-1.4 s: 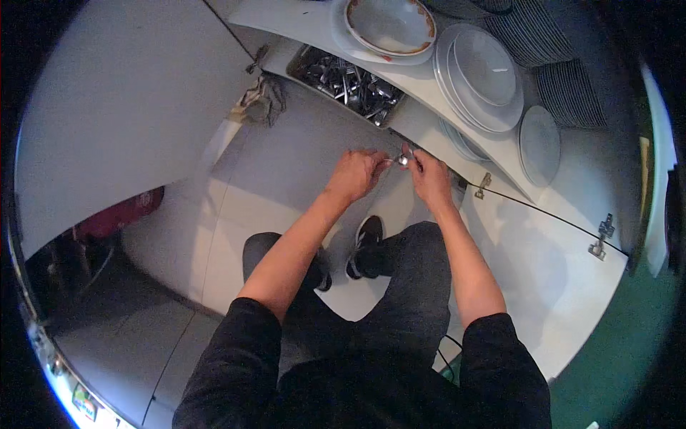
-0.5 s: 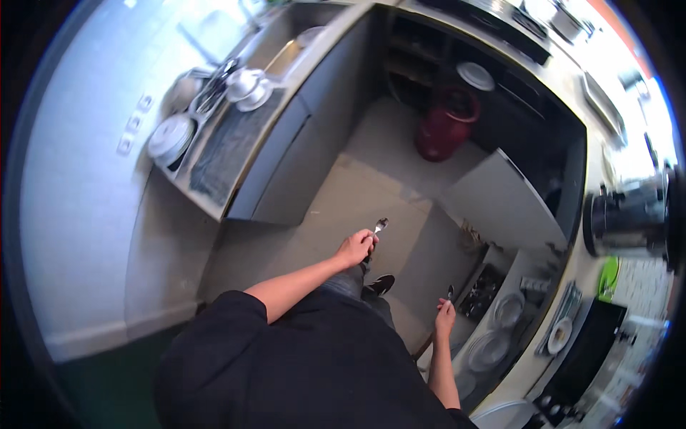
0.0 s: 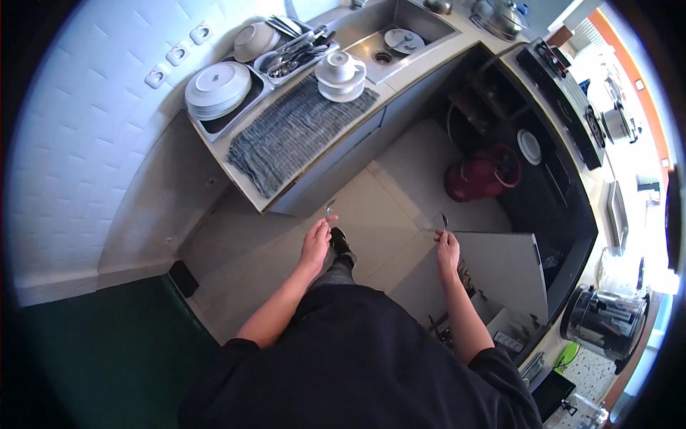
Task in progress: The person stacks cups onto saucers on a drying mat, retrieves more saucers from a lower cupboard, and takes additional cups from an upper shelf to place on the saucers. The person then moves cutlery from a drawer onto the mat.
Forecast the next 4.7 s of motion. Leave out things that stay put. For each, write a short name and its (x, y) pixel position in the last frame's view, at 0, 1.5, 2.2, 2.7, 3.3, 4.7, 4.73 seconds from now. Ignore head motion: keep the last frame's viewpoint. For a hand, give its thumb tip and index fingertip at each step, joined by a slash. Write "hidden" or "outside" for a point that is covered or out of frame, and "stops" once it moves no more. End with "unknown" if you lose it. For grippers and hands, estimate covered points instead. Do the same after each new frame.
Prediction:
metal teaspoon: (329, 210) hidden (317, 104) (319, 105) (318, 99) stops
metal teaspoon: (445, 223) (337, 63) (341, 64) (344, 62) (345, 63) hidden hidden
left hand: (326, 225)/(336, 218) (330, 111)/(324, 113) (332, 111)/(324, 112) (334, 110)/(326, 111) (314, 127)/(308, 131) (409, 289)/(405, 290) (408, 285)/(405, 286)
right hand: (444, 232)/(437, 233) (350, 67)/(350, 67) (352, 70)/(352, 69) (353, 71)/(350, 67) (356, 64)/(356, 59) (375, 152)/(363, 139) (375, 154)/(362, 141)

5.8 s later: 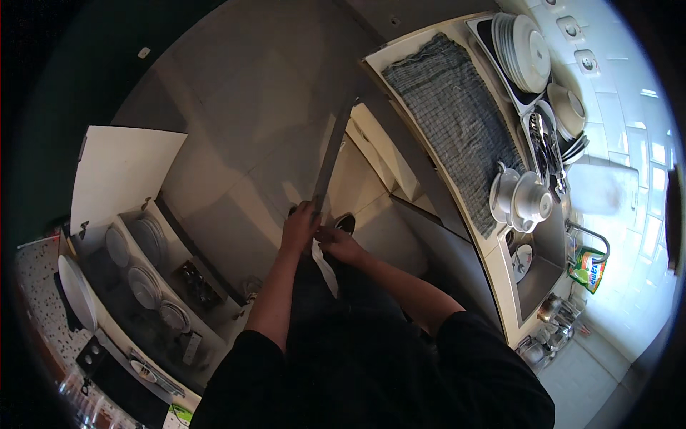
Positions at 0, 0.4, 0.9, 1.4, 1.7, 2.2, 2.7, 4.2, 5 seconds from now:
grey cupboard door with white inside: (330, 169) (290, 149) (287, 130) (293, 125) (295, 124) (293, 127) (289, 134) stops
white saucer: hidden hidden hidden hidden hidden (404, 97) (397, 104) (350, 148) (350, 152)
left hand: (319, 217)/(315, 199) (249, 171)/(251, 155) (248, 135)/(237, 133) (245, 130)/(233, 127) (245, 128)/(233, 126) (244, 130)/(236, 124) (313, 145)/(313, 139) (337, 136)/(359, 125) (334, 141)/(350, 138)
right hand: (321, 244)/(314, 229) (349, 189)/(346, 179) (375, 135)/(379, 124) (392, 115)/(400, 113) (407, 107)/(417, 102) (416, 108)/(423, 102) (402, 124)/(404, 118) (407, 101)/(414, 95) (407, 111)/(420, 103)

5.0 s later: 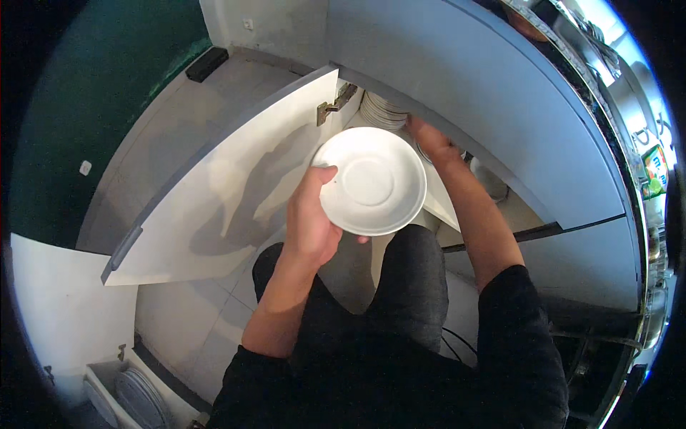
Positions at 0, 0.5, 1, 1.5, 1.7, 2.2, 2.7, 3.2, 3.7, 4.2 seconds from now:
white saucer: (369, 180) (360, 88) outside outside outside outside outside stops
white saucer: hidden hidden (464, 211) outside (546, 1) (542, 13) (544, 19) stops
left hand: (326, 168)/(354, 159) (251, 48)/(282, 34) outside outside outside outside outside unknown
right hand: (408, 110)/(419, 93) (417, 160)/(408, 143) (480, 265)/(482, 253) (595, 43)/(588, 22) (579, 26)/(570, 14) (559, 42)/(553, 41) (541, 53)/(537, 42) unknown

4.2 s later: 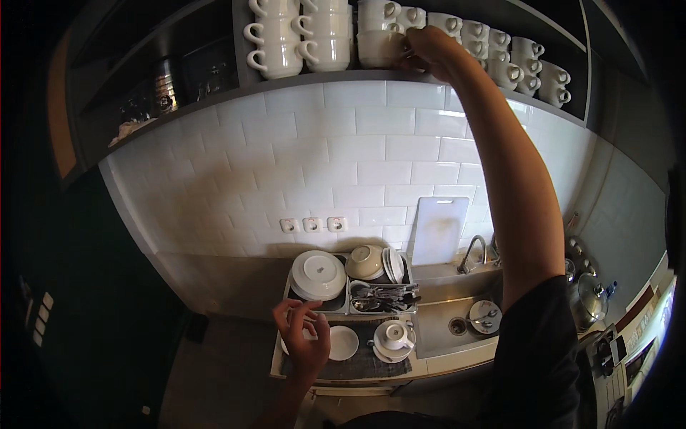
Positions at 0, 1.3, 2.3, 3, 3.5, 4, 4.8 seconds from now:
white saucer: (340, 343) (340, 343) (349, 342) (310, 330) (302, 332) (301, 332) (283, 333)
white cup: (381, 49) (303, 349) (299, 339) (294, 342) (295, 347) hidden hidden
left hand: (320, 319)/(318, 306) (309, 362)/(298, 337) (309, 350)/(294, 330) (308, 352)/(289, 330) (306, 354)/(285, 332) (305, 353)/(285, 334) (290, 359)/(273, 331)
right hand: (407, 34)/(395, 43) (329, 352)/(326, 354) (363, 347)/(371, 345) (329, 332)/(334, 330) (321, 334)/(325, 332) (320, 334)/(324, 330) (330, 236)/(335, 228)

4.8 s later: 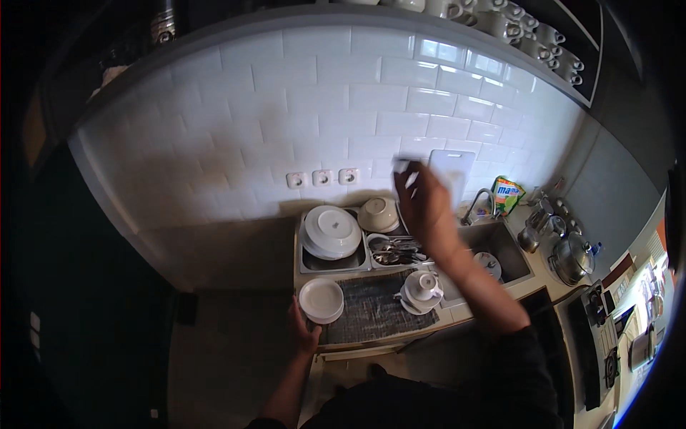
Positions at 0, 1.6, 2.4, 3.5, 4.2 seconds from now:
left hand: (321, 325)/(300, 296) (319, 312)/(291, 289) (341, 312)/(322, 280) (336, 303)/(317, 283) (336, 305)/(316, 281)
right hand: (406, 177)/(410, 168) (541, 74)/(528, 82) (346, 281)/(343, 292) (354, 287)/(356, 288) (361, 302)/(360, 303)

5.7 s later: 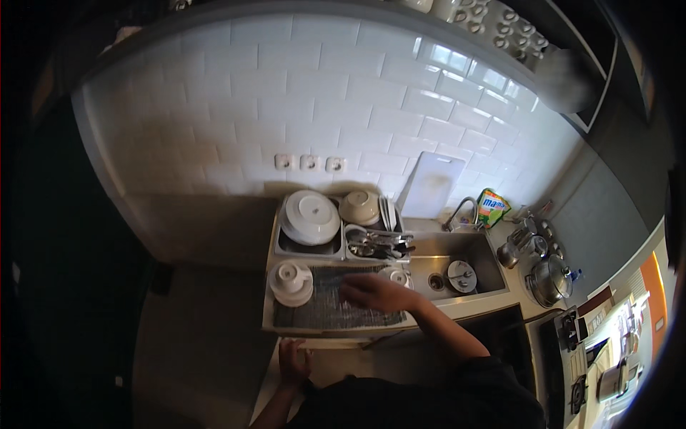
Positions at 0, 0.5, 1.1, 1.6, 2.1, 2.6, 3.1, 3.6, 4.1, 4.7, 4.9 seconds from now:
white saucer: hidden hidden hidden hidden hidden hidden (302, 306) (308, 309) (307, 338) (305, 348) (309, 347)
left hand: (309, 351)/(301, 341) (321, 374)/(317, 368) (325, 391)/(321, 387) (319, 370)/(317, 366) (323, 360)/(321, 355) (314, 359)/(313, 353) (311, 354)/(309, 348) (296, 339)/(303, 329) (287, 340)/(302, 327) (290, 348)/(297, 332) (294, 348)/(300, 333)
right hand: (342, 300)/(342, 307) (360, 381)/(363, 385) (326, 362)/(327, 366) (302, 339)/(300, 334) (305, 320)/(308, 315) (315, 306)/(313, 298) (314, 306)/(315, 300) (319, 317)/(319, 313) (322, 343)/(317, 345) (322, 344)/(322, 343) (320, 346)/(321, 350)

